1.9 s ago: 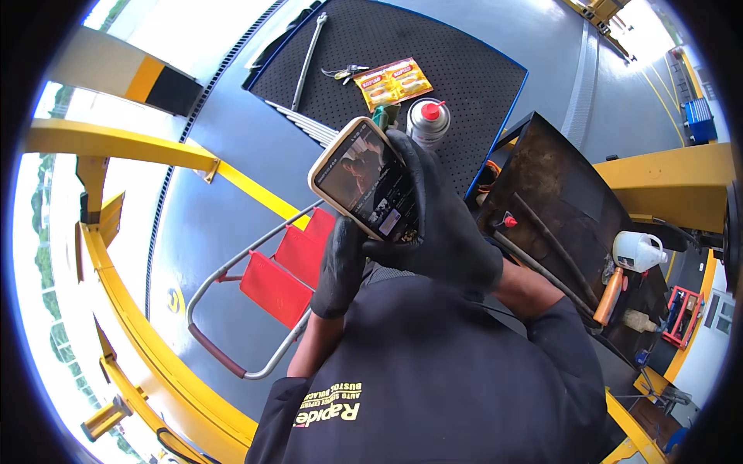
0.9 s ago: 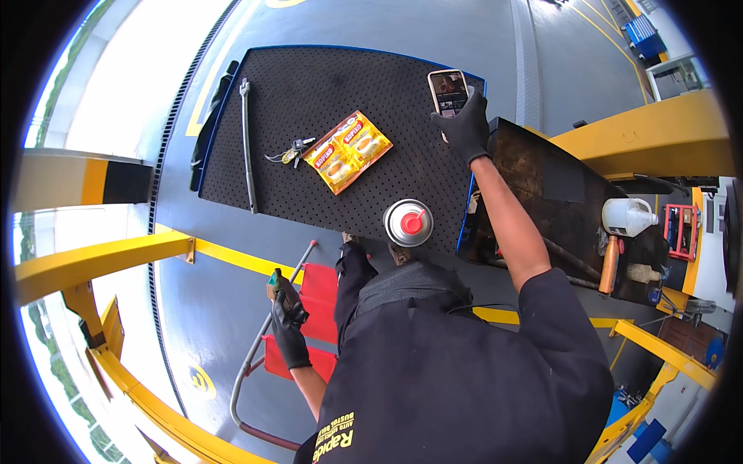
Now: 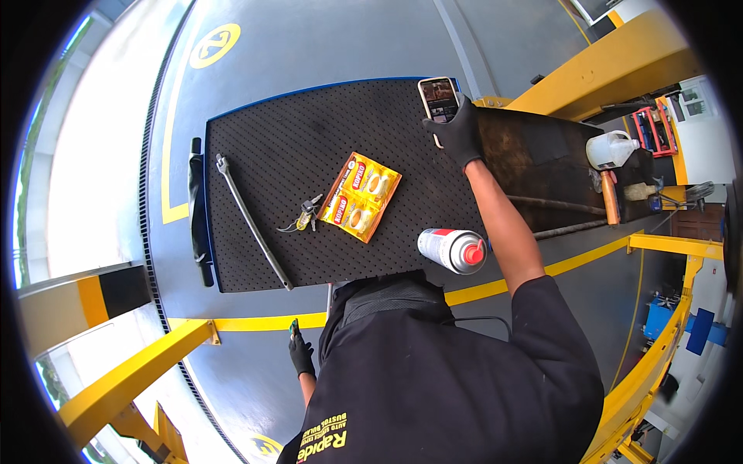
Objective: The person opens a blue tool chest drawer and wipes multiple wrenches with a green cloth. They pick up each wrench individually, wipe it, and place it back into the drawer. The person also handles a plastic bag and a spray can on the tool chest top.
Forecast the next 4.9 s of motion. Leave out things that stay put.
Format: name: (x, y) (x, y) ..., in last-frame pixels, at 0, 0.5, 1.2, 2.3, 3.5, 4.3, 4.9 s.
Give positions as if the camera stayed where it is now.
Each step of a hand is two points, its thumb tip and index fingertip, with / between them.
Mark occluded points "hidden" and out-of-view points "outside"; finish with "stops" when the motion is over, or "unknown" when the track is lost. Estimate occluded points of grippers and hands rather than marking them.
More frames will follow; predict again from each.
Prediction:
smartphone in a cream case: (441, 108) (438, 106) (438, 115) (446, 123) stops
green and beige cloth: (295, 327) (300, 329) (298, 329) (296, 321) (298, 317) (301, 314) (297, 334)
left hand: (297, 333)/(296, 331) (302, 334)/(301, 330) (301, 333)/(302, 331) (299, 326)/(299, 322) (302, 322)/(299, 311) (303, 319)/(304, 313) (304, 333)/(302, 330)
right hand: (429, 121)/(453, 98) (426, 121)/(453, 96) (427, 125)/(452, 104) (478, 111)/(472, 106) (473, 108)/(460, 110) (478, 110)/(469, 113) (509, 123)/(497, 118)

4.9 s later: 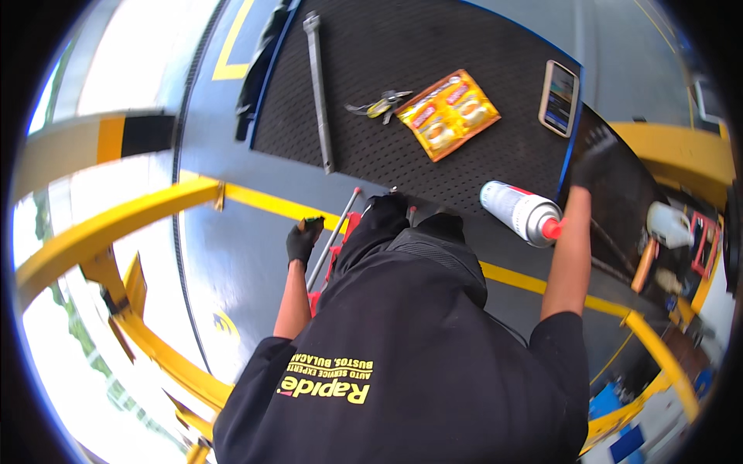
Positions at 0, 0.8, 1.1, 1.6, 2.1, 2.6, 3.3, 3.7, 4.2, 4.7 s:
green and beige cloth: (306, 224) (406, 230) (395, 245) (463, 248) (577, 248) (568, 159) (574, 143) (568, 139) (602, 239) (462, 269)
red folding step stool: (333, 253) (333, 253) (333, 253) (338, 266) (343, 252) (346, 239) (374, 237) (380, 235) (385, 241) (333, 234)
left hand: (314, 225)/(313, 221) (383, 232)/(389, 229) (380, 237)/(385, 235) (347, 308)/(345, 303) (337, 302)/(335, 302) (334, 290)/(333, 293) (321, 290)/(320, 294) (320, 289)/(320, 295) (315, 285)/(315, 293) (309, 274)/(311, 282)
right hand: (608, 138)/(600, 127) (434, 231)/(428, 221) (405, 234)/(400, 217) (469, 251)/(468, 236) (583, 239)/(581, 239) (586, 144)/(591, 134) (588, 128)/(583, 112) (584, 118)/(579, 105) (623, 244)/(635, 245) (482, 277)/(486, 268)

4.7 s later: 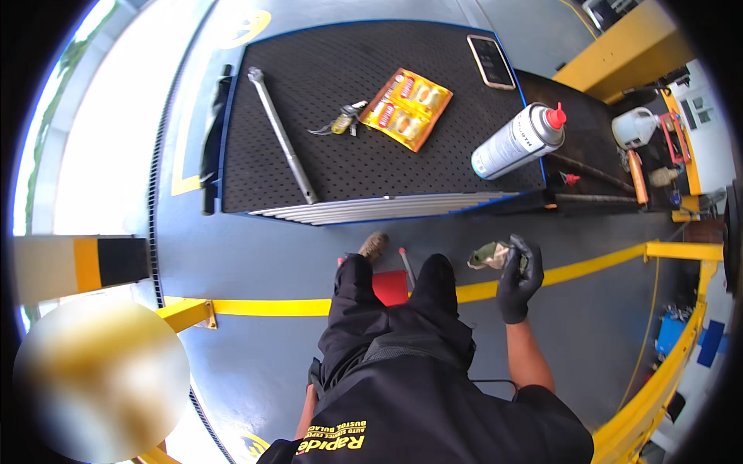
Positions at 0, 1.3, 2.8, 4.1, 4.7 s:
green and beige cloth: (492, 256) hidden (432, 279) (435, 298) (434, 308)
blue tool chest drawer: (371, 211) (371, 211) (382, 193) (388, 257) (388, 257)

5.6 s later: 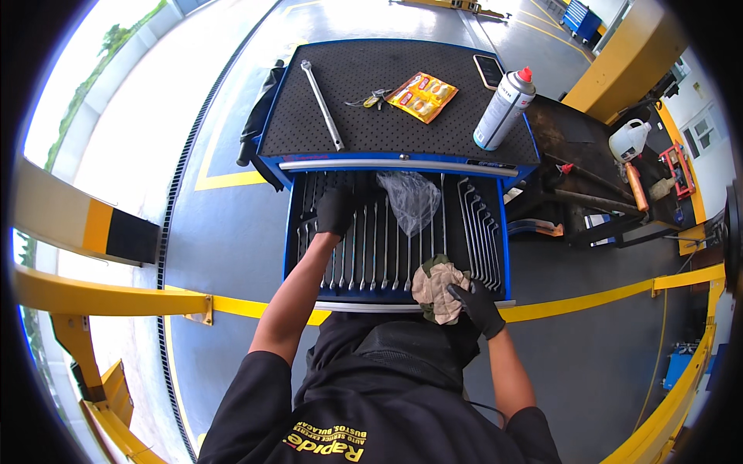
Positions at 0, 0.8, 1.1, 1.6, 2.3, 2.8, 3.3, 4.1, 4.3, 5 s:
green and beige cloth: (440, 290) (440, 287) (423, 243) (376, 256) (365, 261) (305, 243) (324, 251) (349, 262) (358, 225) (374, 252)
left hand: (359, 199)/(349, 196) (383, 195)/(370, 169) (370, 249)/(363, 261) (392, 296)/(390, 278) (377, 276)/(370, 246) (284, 226)/(293, 208) (306, 238)/(320, 234) (327, 238)/(339, 243) (354, 221)/(359, 215) (377, 247)/(380, 239)
right hand: (451, 287)/(448, 281) (453, 283)/(450, 280) (436, 269)/(431, 245) (382, 266)/(385, 245) (371, 270)/(373, 248) (566, 90)/(541, 115) (619, 69)/(606, 89) (474, 195)/(461, 194) (397, 226)/(396, 216) (378, 270)/(384, 245)

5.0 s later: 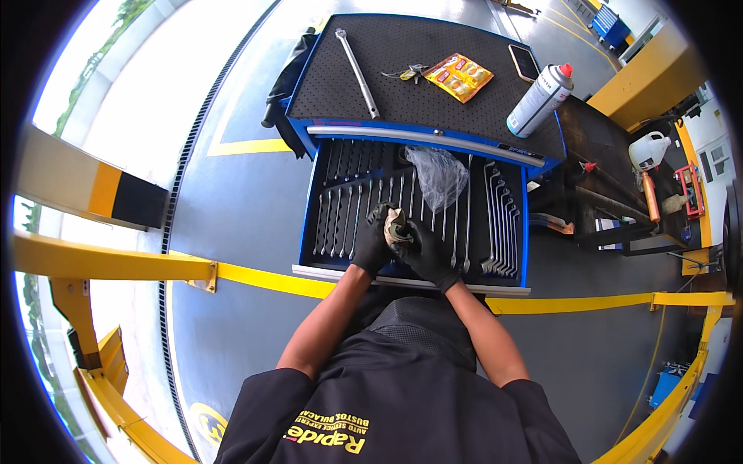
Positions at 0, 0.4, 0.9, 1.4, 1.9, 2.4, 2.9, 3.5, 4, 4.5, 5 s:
green and beige cloth: (395, 226) (399, 211) (403, 206) (408, 210) (405, 210) (407, 213) (403, 220) (398, 224) (403, 233) (404, 248) (403, 247)
small combination wrench: hidden (395, 218) (400, 223) (402, 227) (411, 226) (402, 218) (402, 213) (392, 209) (395, 209) (405, 217) (375, 206)
left hand: (398, 222)/(401, 213) (365, 206)/(390, 193) (397, 220)/(402, 214) (400, 213)/(410, 213) (402, 221)/(407, 220) (398, 221)/(399, 218) (381, 210)/(399, 216) (387, 208)/(398, 212) (393, 210)/(399, 209) (404, 219)/(411, 217) (380, 208)/(382, 199)
right hand: (398, 244)/(406, 220) (419, 223)/(424, 207) (403, 239)/(408, 226) (408, 236)/(409, 221) (410, 230)/(412, 215) (405, 233)/(412, 232) (403, 233)/(409, 237) (402, 238)/(406, 236) (417, 232)/(418, 226) (404, 243)/(402, 229) (404, 240)/(405, 231)

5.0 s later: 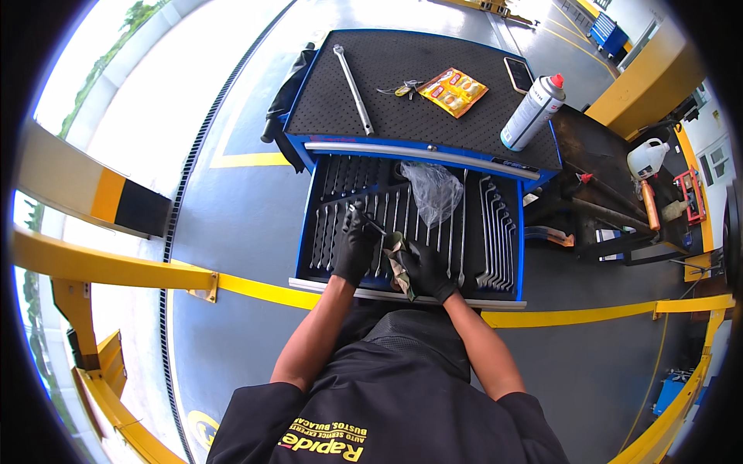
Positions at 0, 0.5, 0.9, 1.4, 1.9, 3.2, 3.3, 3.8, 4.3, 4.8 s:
green and beige cloth: (398, 262) (390, 280) (388, 278) (389, 282) (386, 300) (386, 300) (387, 300) (415, 262) (403, 267) (402, 268)
blue tool chest drawer: (411, 229) (411, 229) (411, 229) (412, 233) (413, 240) (407, 246) stops
small combination wrench: (370, 222) (369, 192) (368, 172) (371, 177) (372, 184) stops
left hand: (375, 224)/(378, 214) (371, 182)/(366, 178) (378, 176)/(368, 169) (373, 183)/(370, 179) (371, 186)/(368, 182) (372, 182)/(367, 172) (371, 183)/(366, 172) (373, 206)/(360, 208) (368, 206)/(357, 206) (366, 200)/(360, 203)
right hand: (399, 255)/(400, 246) (391, 274)/(390, 263) (388, 277)/(390, 261) (387, 279)/(393, 268) (384, 293)/(389, 284) (384, 292)/(390, 280) (384, 291)/(391, 281) (424, 261)/(427, 253) (413, 263)/(416, 256) (409, 264)/(414, 257)

